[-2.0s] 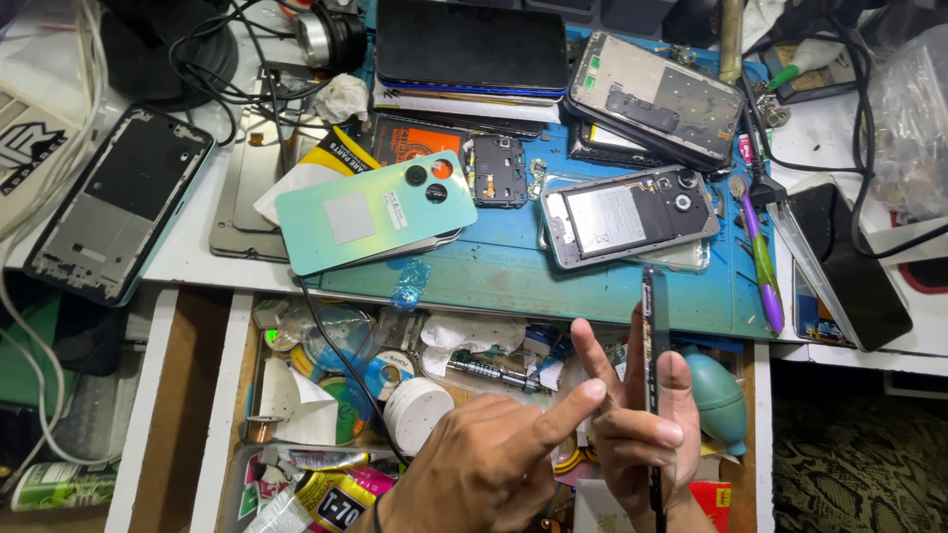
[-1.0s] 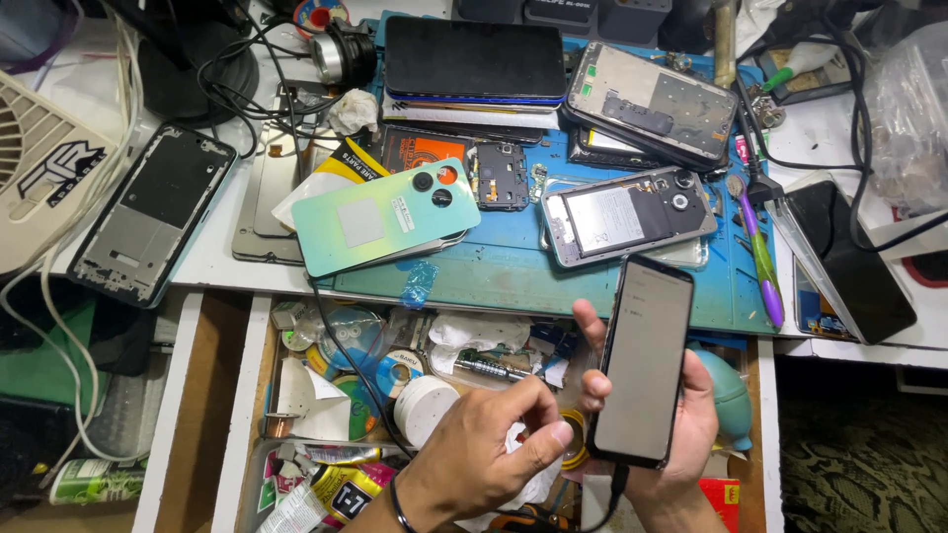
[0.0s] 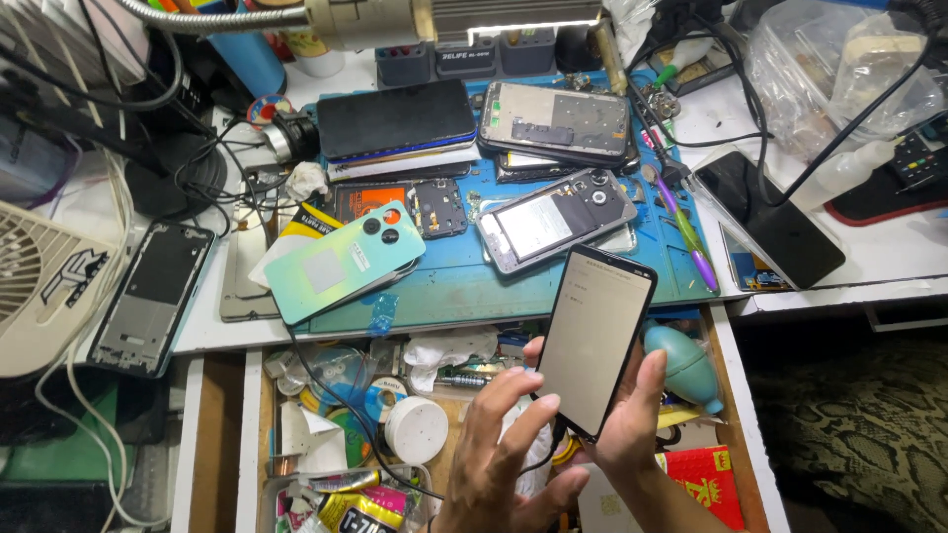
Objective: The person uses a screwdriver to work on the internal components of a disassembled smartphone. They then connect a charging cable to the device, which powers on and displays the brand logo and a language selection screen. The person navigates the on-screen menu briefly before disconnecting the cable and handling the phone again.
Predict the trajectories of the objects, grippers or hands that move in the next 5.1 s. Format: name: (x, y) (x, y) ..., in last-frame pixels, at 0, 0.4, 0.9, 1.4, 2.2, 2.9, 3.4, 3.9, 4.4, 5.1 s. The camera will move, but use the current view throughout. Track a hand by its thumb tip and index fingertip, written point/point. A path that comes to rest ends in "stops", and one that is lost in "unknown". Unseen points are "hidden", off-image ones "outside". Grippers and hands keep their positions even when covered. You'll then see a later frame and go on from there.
black smartphone with exposed yellow-edged battery: (594, 342) (564, 355) (543, 361) (541, 361) (523, 382) (556, 344) (562, 344) (532, 367) (521, 373) (524, 385)
black charging cable: (360, 425) (360, 425) (360, 425) (360, 425) (360, 425) (355, 441) (346, 441) stops
left hand: (581, 470)/(549, 403) (555, 439)/(497, 344) (549, 449)/(520, 353) (470, 403)/(520, 362) (529, 378)/(549, 351) (514, 436)/(495, 423) (507, 430)/(494, 445) outside/(511, 522) (608, 510)/(546, 474) (481, 399)/(452, 337)
right hand: (662, 353)/(569, 309) (604, 364)/(542, 346) (565, 368)/(598, 285) (558, 383)/(550, 318) (526, 397)/(518, 318) (558, 364)/(571, 313) (566, 361)/(582, 304) (533, 393)/(535, 318) (522, 406)/(528, 319) (530, 397)/(528, 324)

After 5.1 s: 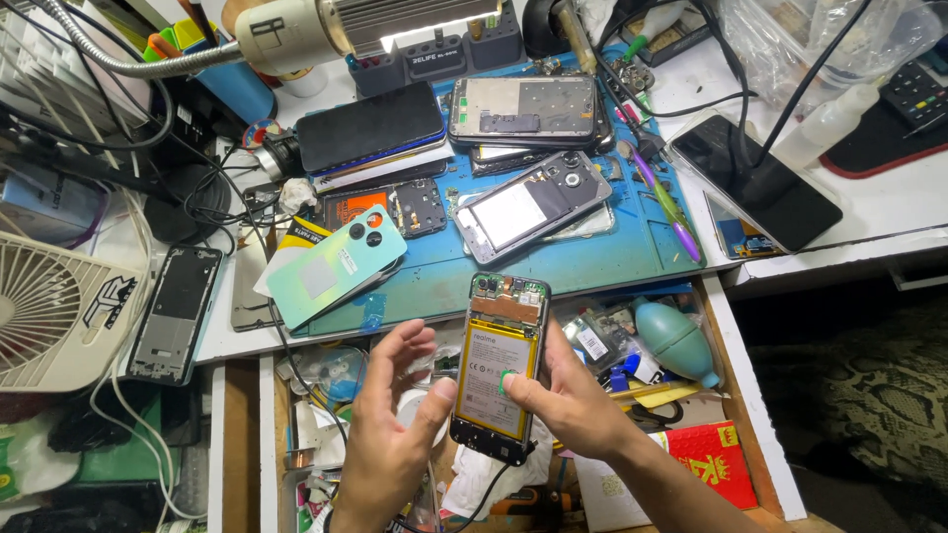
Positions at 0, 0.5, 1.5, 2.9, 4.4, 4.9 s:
black smartphone with exposed yellow-edged battery: (499, 367) (483, 377) (479, 370) (490, 387) (478, 370) (474, 386)
left hand: (445, 381)/(423, 326) (456, 386)/(480, 363) (464, 379)/(442, 321) (508, 354)/(482, 333) (467, 364)/(487, 342) (469, 375)/(494, 354)
right hand: (501, 378)/(504, 308) (549, 356)/(501, 292) (497, 368)/(470, 350) (522, 357)/(541, 393) (498, 379)/(472, 357) (516, 374)/(482, 356)

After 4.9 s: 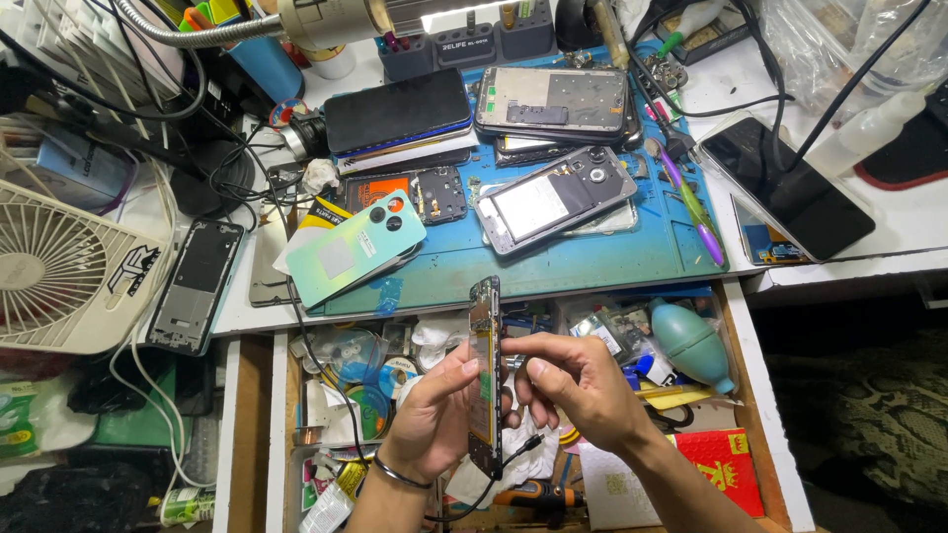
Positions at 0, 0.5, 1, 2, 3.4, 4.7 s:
black smartphone with exposed yellow-edged battery: (486, 376) (512, 372) (521, 383) (531, 376) (528, 374) (509, 382)
left hand: (482, 364)/(508, 346) (509, 367)/(514, 335) (517, 379)/(526, 354) (523, 379)/(525, 362) (512, 366)/(519, 350) (497, 366)/(506, 348)
right hand: (529, 366)/(495, 347) (536, 337)/(513, 323) (523, 339)/(520, 346) (529, 340)/(522, 339) (541, 327)/(517, 336) (548, 326)/(524, 341)

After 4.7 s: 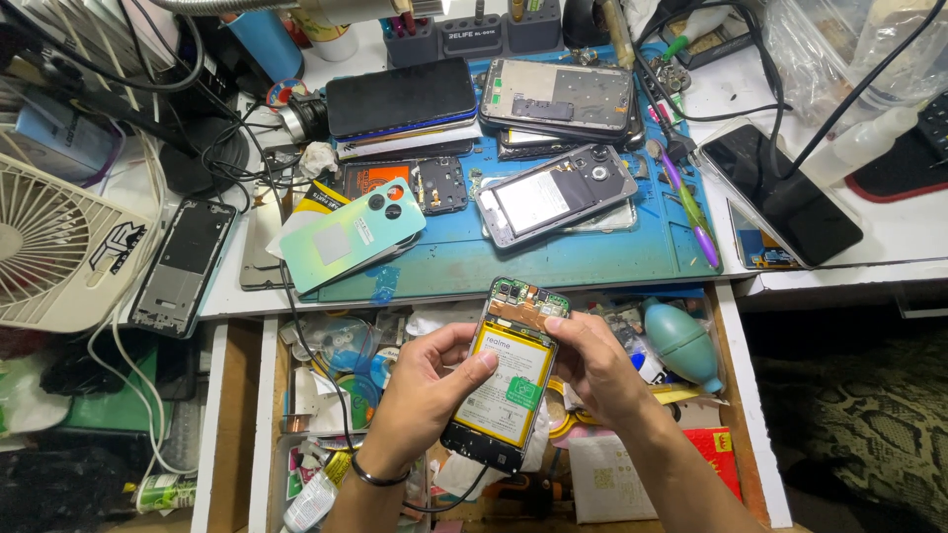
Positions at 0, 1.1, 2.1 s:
black smartphone with exposed yellow-edged battery: (505, 375) (505, 373) (538, 363)
left hand: (495, 358)/(503, 341) (496, 357)/(504, 342) (525, 355)/(530, 340)
right hand: (545, 320)/(521, 334) (570, 318)/(532, 335) (532, 317)/(536, 323)

